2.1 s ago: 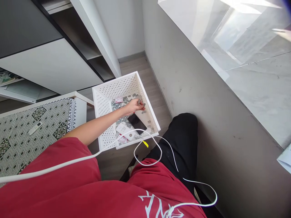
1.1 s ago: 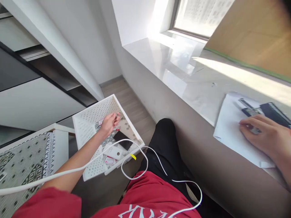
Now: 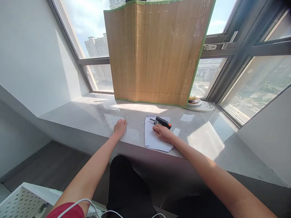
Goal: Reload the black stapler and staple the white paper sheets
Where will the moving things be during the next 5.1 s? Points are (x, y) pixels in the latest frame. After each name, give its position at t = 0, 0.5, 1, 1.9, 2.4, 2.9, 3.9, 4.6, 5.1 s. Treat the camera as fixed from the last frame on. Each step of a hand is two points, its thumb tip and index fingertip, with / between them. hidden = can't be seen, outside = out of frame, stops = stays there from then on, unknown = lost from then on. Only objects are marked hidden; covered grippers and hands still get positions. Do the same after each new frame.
strip of staples: (126, 119) (130, 118) (134, 118) (136, 117) (136, 117) (135, 118) (139, 119) (155, 127) (156, 126)
left hand: (126, 123)/(127, 123) (133, 121)/(134, 121) (133, 119)/(134, 118) (135, 118)/(136, 119) (135, 118)/(137, 117) (127, 119)/(128, 119) (138, 120)/(141, 121) (154, 125)/(157, 124) (156, 128)/(158, 127)
right hand: (157, 132)/(155, 133) (159, 131)/(158, 133) (157, 133)/(156, 135) (163, 125)/(165, 122) (164, 125)/(164, 122) (164, 125)/(164, 122) (167, 128)/(167, 124) (168, 130)/(166, 124) (169, 130)/(167, 124)

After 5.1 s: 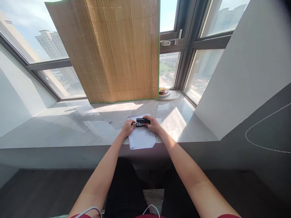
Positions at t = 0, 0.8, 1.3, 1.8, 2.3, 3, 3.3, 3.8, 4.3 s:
black stapler: (143, 122) (147, 119) (142, 125) (160, 122) (159, 127) (160, 126) (160, 126) (154, 125) (154, 125)
white paper sheets: (141, 133) (141, 133) (141, 133) (141, 133) (139, 128) stops
left hand: (134, 124)/(136, 123) (135, 122)/(135, 122) (137, 126)/(135, 121) (137, 125)/(139, 125) (149, 134)/(148, 126) (152, 130)/(148, 123) unknown
right hand: (145, 124)/(142, 119) (148, 118)/(147, 115) (142, 125)/(141, 121) (160, 122)/(160, 119) (160, 127)/(159, 123) (160, 126)/(158, 123) (161, 126)/(158, 122) (155, 126)/(148, 122) (156, 126)/(148, 123)

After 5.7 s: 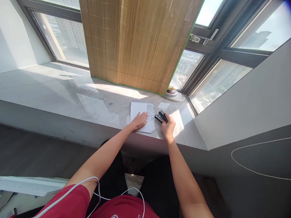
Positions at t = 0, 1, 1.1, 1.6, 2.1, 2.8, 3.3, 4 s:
black stapler: (161, 117) (143, 119) (143, 119) (150, 115) (144, 117) (145, 116) (137, 109) (146, 114)
left hand: (147, 122)/(150, 116) (126, 107)/(126, 103) (125, 107)/(126, 102) (139, 123)/(142, 117) (139, 121)/(138, 112) (127, 106)/(131, 106) (121, 103)/(130, 106) (128, 108)/(131, 108)
right hand: (164, 119)/(164, 113) (145, 121)/(142, 114) (145, 120)/(142, 114) (152, 117)/(152, 111) (148, 117)/(145, 112) (154, 114)/(150, 111) (139, 112)/(135, 110) (145, 115)/(146, 113)

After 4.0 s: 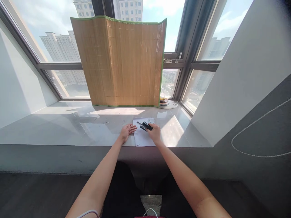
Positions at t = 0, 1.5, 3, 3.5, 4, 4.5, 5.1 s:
strip of staples: (107, 122) hidden (131, 123) (134, 124) (138, 125) (142, 130) (143, 129)
left hand: (130, 125)/(133, 124) (134, 124)/(136, 130) (128, 125)/(131, 123) (131, 127)/(132, 128) (136, 126)/(137, 125) (139, 130)/(140, 130) (140, 131)/(140, 130)
right hand: (146, 128)/(146, 125) (165, 118)/(164, 117) unknown

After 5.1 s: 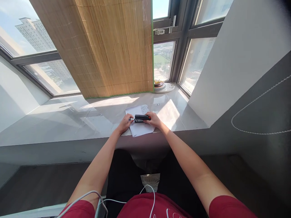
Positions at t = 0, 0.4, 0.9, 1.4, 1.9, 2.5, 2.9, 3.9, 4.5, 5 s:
black stapler: (142, 118) (143, 118) (142, 118) (143, 118) (144, 117) (145, 116) (143, 119) (158, 116) (159, 120) (160, 121)
left hand: (133, 120)/(133, 119) (133, 120)/(133, 119) (133, 119)/(133, 119) (133, 120)/(134, 119) (133, 119)/(133, 118) (132, 118)/(131, 116) (134, 121)/(133, 122) (135, 122)/(136, 122) (143, 130)/(150, 126) (142, 129)/(149, 126)
right hand: (144, 121)/(144, 119) (144, 121)/(144, 119) (144, 121)/(144, 119) (144, 121)/(145, 119) (146, 119)/(146, 117) (147, 118)/(147, 116) (144, 120)/(145, 119) (157, 118)/(157, 115) (160, 121)/(158, 117) (159, 122)/(157, 118)

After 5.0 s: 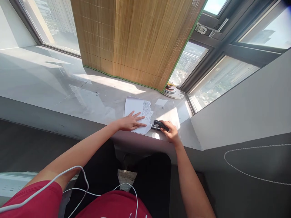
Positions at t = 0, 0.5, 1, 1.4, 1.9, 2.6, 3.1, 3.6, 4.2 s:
black stapler: (160, 126) (159, 125) (160, 124) (158, 123) (157, 122) (155, 122) (156, 122) (156, 122) (160, 114)
left hand: (139, 127)/(147, 126) (140, 130)/(149, 129) (142, 133)/(152, 131) (145, 133)/(155, 130) (143, 132)/(151, 128) (143, 132)/(151, 128) (143, 133)/(150, 128) (143, 132)/(150, 127) (143, 129)/(147, 122)
right hand: (160, 128)/(158, 122) (160, 127)/(158, 120) (162, 126)/(159, 119) (160, 127)/(156, 119) (159, 125)/(154, 118) (158, 124)/(152, 119) (157, 128)/(150, 118) (156, 127)/(149, 118) (160, 116)/(161, 111)

